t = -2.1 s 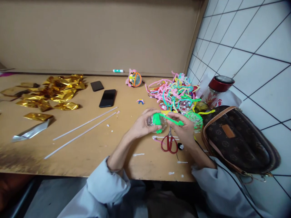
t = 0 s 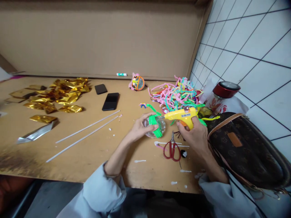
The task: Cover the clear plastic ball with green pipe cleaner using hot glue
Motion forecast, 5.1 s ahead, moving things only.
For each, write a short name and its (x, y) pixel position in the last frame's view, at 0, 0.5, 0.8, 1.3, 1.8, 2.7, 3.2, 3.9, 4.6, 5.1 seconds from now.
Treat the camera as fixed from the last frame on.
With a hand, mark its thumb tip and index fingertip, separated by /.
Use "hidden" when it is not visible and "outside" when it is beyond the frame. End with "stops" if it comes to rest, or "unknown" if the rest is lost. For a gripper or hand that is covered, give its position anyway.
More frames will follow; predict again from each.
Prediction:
green pipe cleaner: (155, 111) (161, 115) (161, 115) (160, 114) (160, 115) (160, 114) (160, 115) (161, 115) stops
right hand: (178, 122)/(184, 121) (179, 123)/(184, 123) (181, 123)/(185, 124) (181, 124)/(184, 123) (181, 124)/(183, 125) stops

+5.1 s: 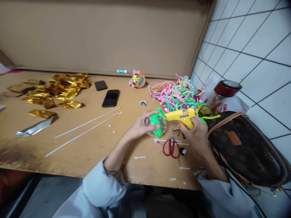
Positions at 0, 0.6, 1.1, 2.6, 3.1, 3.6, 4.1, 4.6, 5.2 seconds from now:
green pipe cleaner: (163, 114) (161, 113) (164, 117) (169, 124) (169, 124) (163, 126) (166, 126) (161, 126) (159, 129)
yellow hot glue gun: (183, 116) (183, 115) (174, 120) stops
right hand: (182, 123)/(185, 125) (182, 120)/(184, 124) (175, 122)/(173, 116) (168, 127)/(163, 127) (168, 126)/(167, 120) (171, 132)/(162, 129) (157, 161)/(147, 160) (165, 131)/(160, 124) (166, 132)/(159, 126)

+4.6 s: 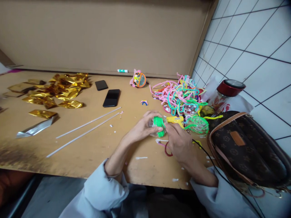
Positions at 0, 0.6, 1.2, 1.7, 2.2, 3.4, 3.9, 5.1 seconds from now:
green pipe cleaner: (163, 126) (161, 129) (162, 129) (160, 130) (171, 142) (168, 142) (167, 141) (169, 144)
right hand: (167, 131)/(163, 124) (168, 132)/(161, 126) (167, 133)/(162, 130) (164, 133)/(162, 134) (191, 126)/(182, 120) (170, 130)/(160, 127) (168, 132)/(159, 127) (168, 131)/(161, 127)

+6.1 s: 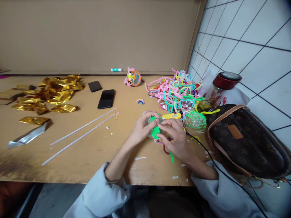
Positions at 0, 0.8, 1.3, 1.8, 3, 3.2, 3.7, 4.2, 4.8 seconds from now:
right hand: (159, 132)/(157, 129) (162, 134)/(155, 130) (164, 135)/(155, 131) (164, 135)/(156, 131) (163, 135)/(157, 134) (163, 134)/(158, 135) stops

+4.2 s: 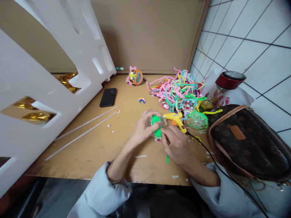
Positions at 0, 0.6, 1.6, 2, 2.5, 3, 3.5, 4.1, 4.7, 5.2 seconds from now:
left hand: (159, 123)/(160, 118) (159, 123)/(161, 118) (158, 124)/(160, 118) (159, 124)/(160, 118) (157, 120)/(160, 118) (158, 124)/(161, 118) (158, 124)/(160, 118) (157, 123)/(160, 118) (160, 135)/(161, 118) (163, 135)/(163, 121)

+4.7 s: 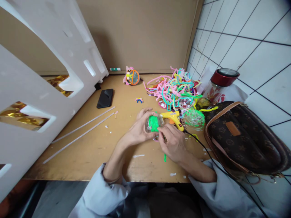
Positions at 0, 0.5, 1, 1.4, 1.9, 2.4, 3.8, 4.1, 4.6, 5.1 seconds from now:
clear plastic ball: (154, 124) (154, 124) (155, 124) (154, 124) (154, 124) (146, 117) (141, 115) (141, 114) (147, 119) (150, 122)
green pipe cleaner: (162, 134) (162, 135) (163, 135) (163, 135) (164, 135) (157, 122) (156, 116) (159, 113) (150, 120) (161, 126)
left hand: (157, 134)/(157, 117) (160, 133)/(159, 119) (160, 133)/(159, 124) (159, 134)/(159, 125) (159, 137)/(158, 123) (153, 127)/(144, 112) (149, 122)/(137, 108) (148, 121)/(136, 107) (152, 126)/(144, 111) (154, 131)/(152, 115)
right hand: (161, 131)/(157, 133) (161, 131)/(157, 134) (162, 131)/(158, 133) (162, 131)/(158, 133) (162, 130)/(157, 131) (172, 121)/(168, 120) (164, 123)/(159, 121) (162, 123)/(158, 127) (162, 131)/(161, 135) (158, 128)/(152, 123)

